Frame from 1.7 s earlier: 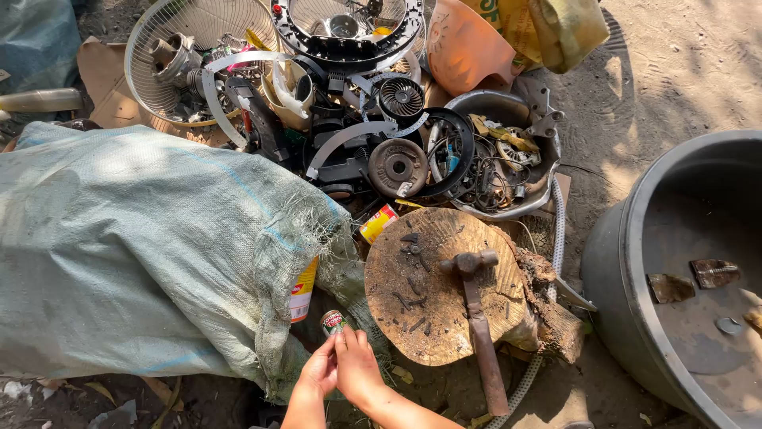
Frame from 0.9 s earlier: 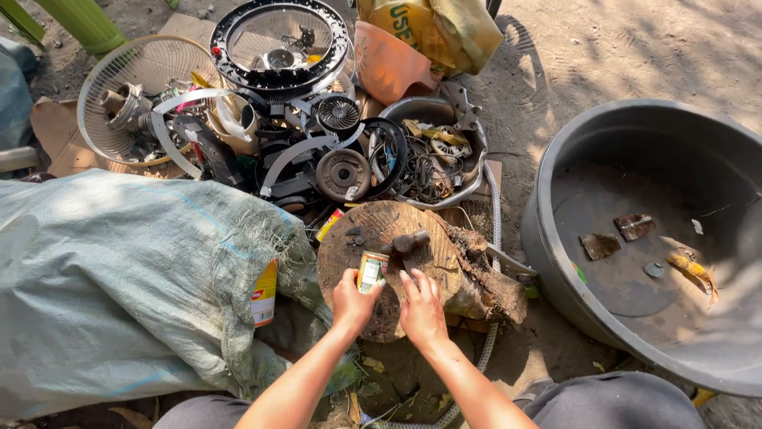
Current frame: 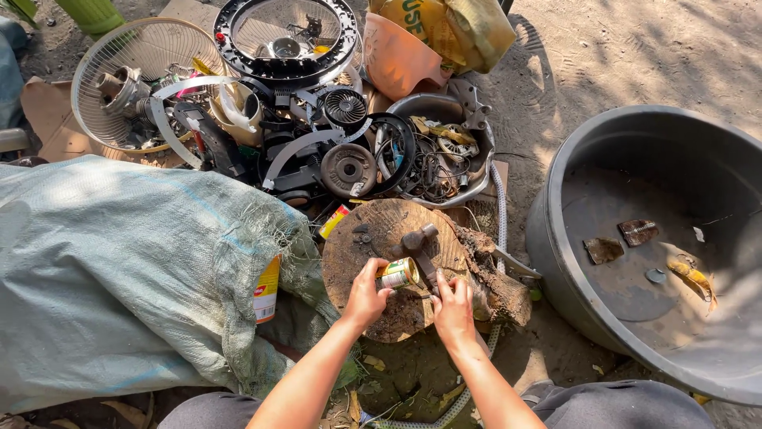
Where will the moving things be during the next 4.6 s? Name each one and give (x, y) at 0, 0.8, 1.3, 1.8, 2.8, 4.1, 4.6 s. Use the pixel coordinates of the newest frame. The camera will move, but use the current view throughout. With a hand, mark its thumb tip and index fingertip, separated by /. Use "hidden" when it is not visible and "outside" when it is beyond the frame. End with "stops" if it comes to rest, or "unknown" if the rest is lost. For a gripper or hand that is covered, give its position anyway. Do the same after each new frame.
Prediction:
small green and yellow tin can: (398, 274) (402, 276) (394, 270) (393, 261) stops
rusty ball-peen hammer: (433, 281) (430, 279) (435, 285) (453, 274) (437, 305) (441, 297) (430, 308)
left hand: (392, 294)/(388, 265) (394, 289)/(398, 260) (388, 288)/(383, 262) (380, 280)/(378, 257) stops
right hand: (433, 297)/(438, 274) (427, 299)/(423, 263) (434, 303)/(442, 274) (437, 281)/(447, 260) (435, 319)/(441, 300) (435, 314)/(439, 301) (429, 319)/(435, 301)

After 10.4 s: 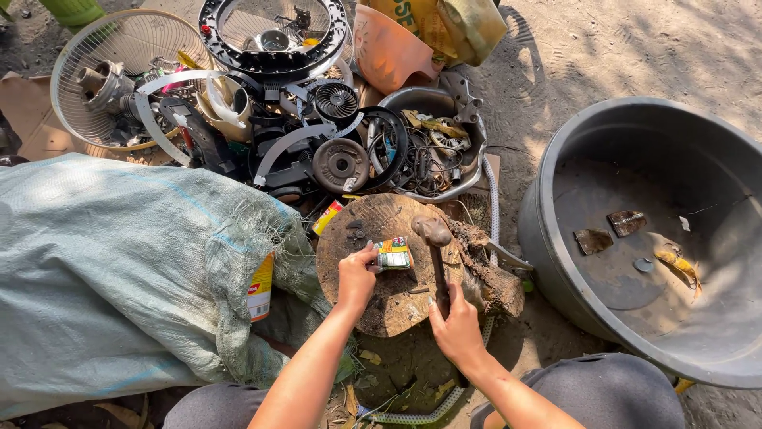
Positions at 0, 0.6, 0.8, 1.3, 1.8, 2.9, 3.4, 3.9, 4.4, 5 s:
rusty ball-peen hammer: (443, 293) (451, 283) (432, 296) (443, 300) (441, 297) (442, 295) (430, 302) (448, 295) stops
left hand: (371, 272)/(378, 250) (368, 269)/(379, 249) (367, 268)/(381, 250) (378, 267)/(377, 250) (401, 277)/(390, 238) (387, 279)/(382, 252) (389, 279)/(381, 253) (405, 287)/(386, 245) (406, 286)/(413, 276) (400, 284)/(408, 280)

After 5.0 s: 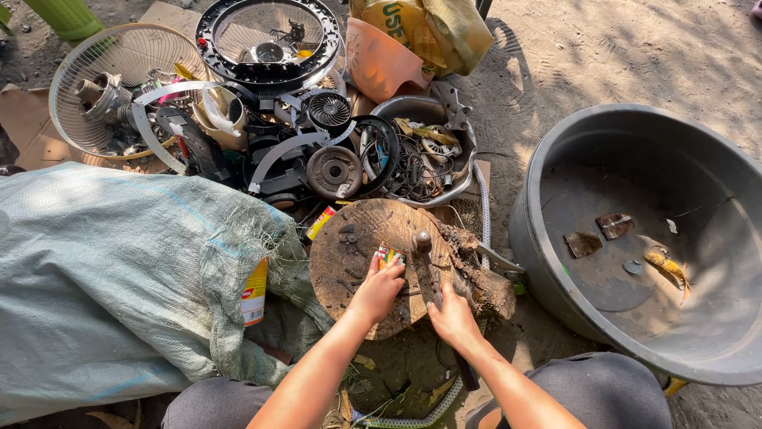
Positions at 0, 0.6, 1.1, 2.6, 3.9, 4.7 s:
left hand: (393, 287)/(400, 283) (387, 274)/(370, 254) (383, 282)/(372, 252) (388, 285)/(376, 262) stops
right hand: (430, 307)/(438, 291) (430, 309)/(437, 293) (428, 306)/(434, 289) (418, 305)/(421, 288) (431, 324)/(431, 309) (435, 312)/(437, 297)

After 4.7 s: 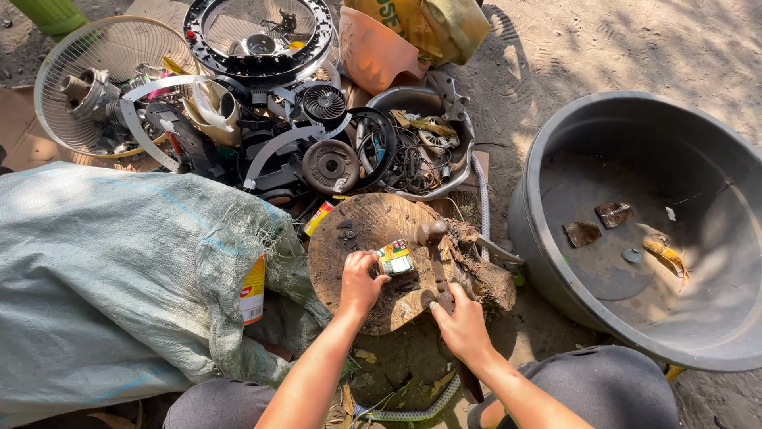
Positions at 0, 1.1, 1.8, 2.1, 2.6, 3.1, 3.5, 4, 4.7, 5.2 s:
rusty ball-peen hammer: (444, 297) (443, 290) (439, 290) (444, 291) (434, 287) (440, 278) (427, 292) (433, 307) (433, 286) (448, 286)
right hand: (436, 307)/(437, 292) (437, 297)/(443, 284) (435, 299)/(443, 288) (431, 302)/(442, 308) (422, 291)/(427, 304) (425, 285)/(433, 296) (417, 304)/(424, 307) (426, 317)/(432, 327) (419, 290)/(425, 300) (435, 295)/(443, 307)

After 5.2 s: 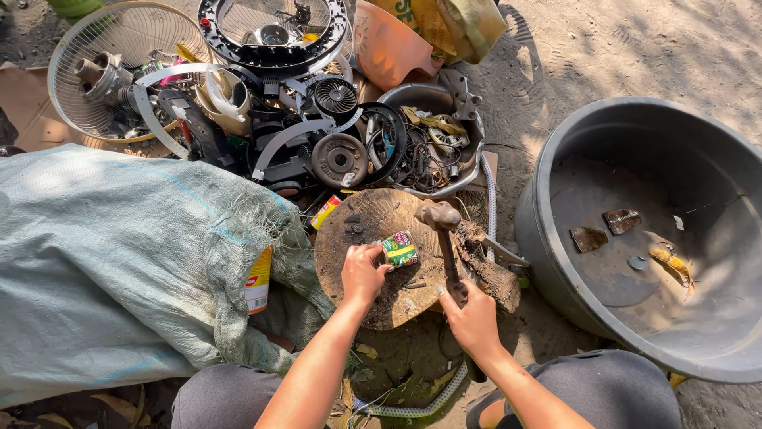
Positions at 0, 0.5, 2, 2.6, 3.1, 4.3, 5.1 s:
rusty ball-peen hammer: (455, 284) (442, 294) (446, 284) (435, 289) (453, 285) (445, 291) (436, 300)
left hand: (387, 266)/(380, 247) (387, 266)/(379, 247) (387, 268)/(379, 248) (388, 267)/(379, 248) (388, 267)/(379, 250) (383, 258)/(387, 266) (386, 259)/(390, 269)
right hand: (442, 292)/(449, 305) (435, 304)/(438, 314) (432, 292)/(442, 301) (425, 301)/(432, 313) (441, 293)/(446, 304) (433, 305)/(440, 314) (426, 311)/(433, 321)

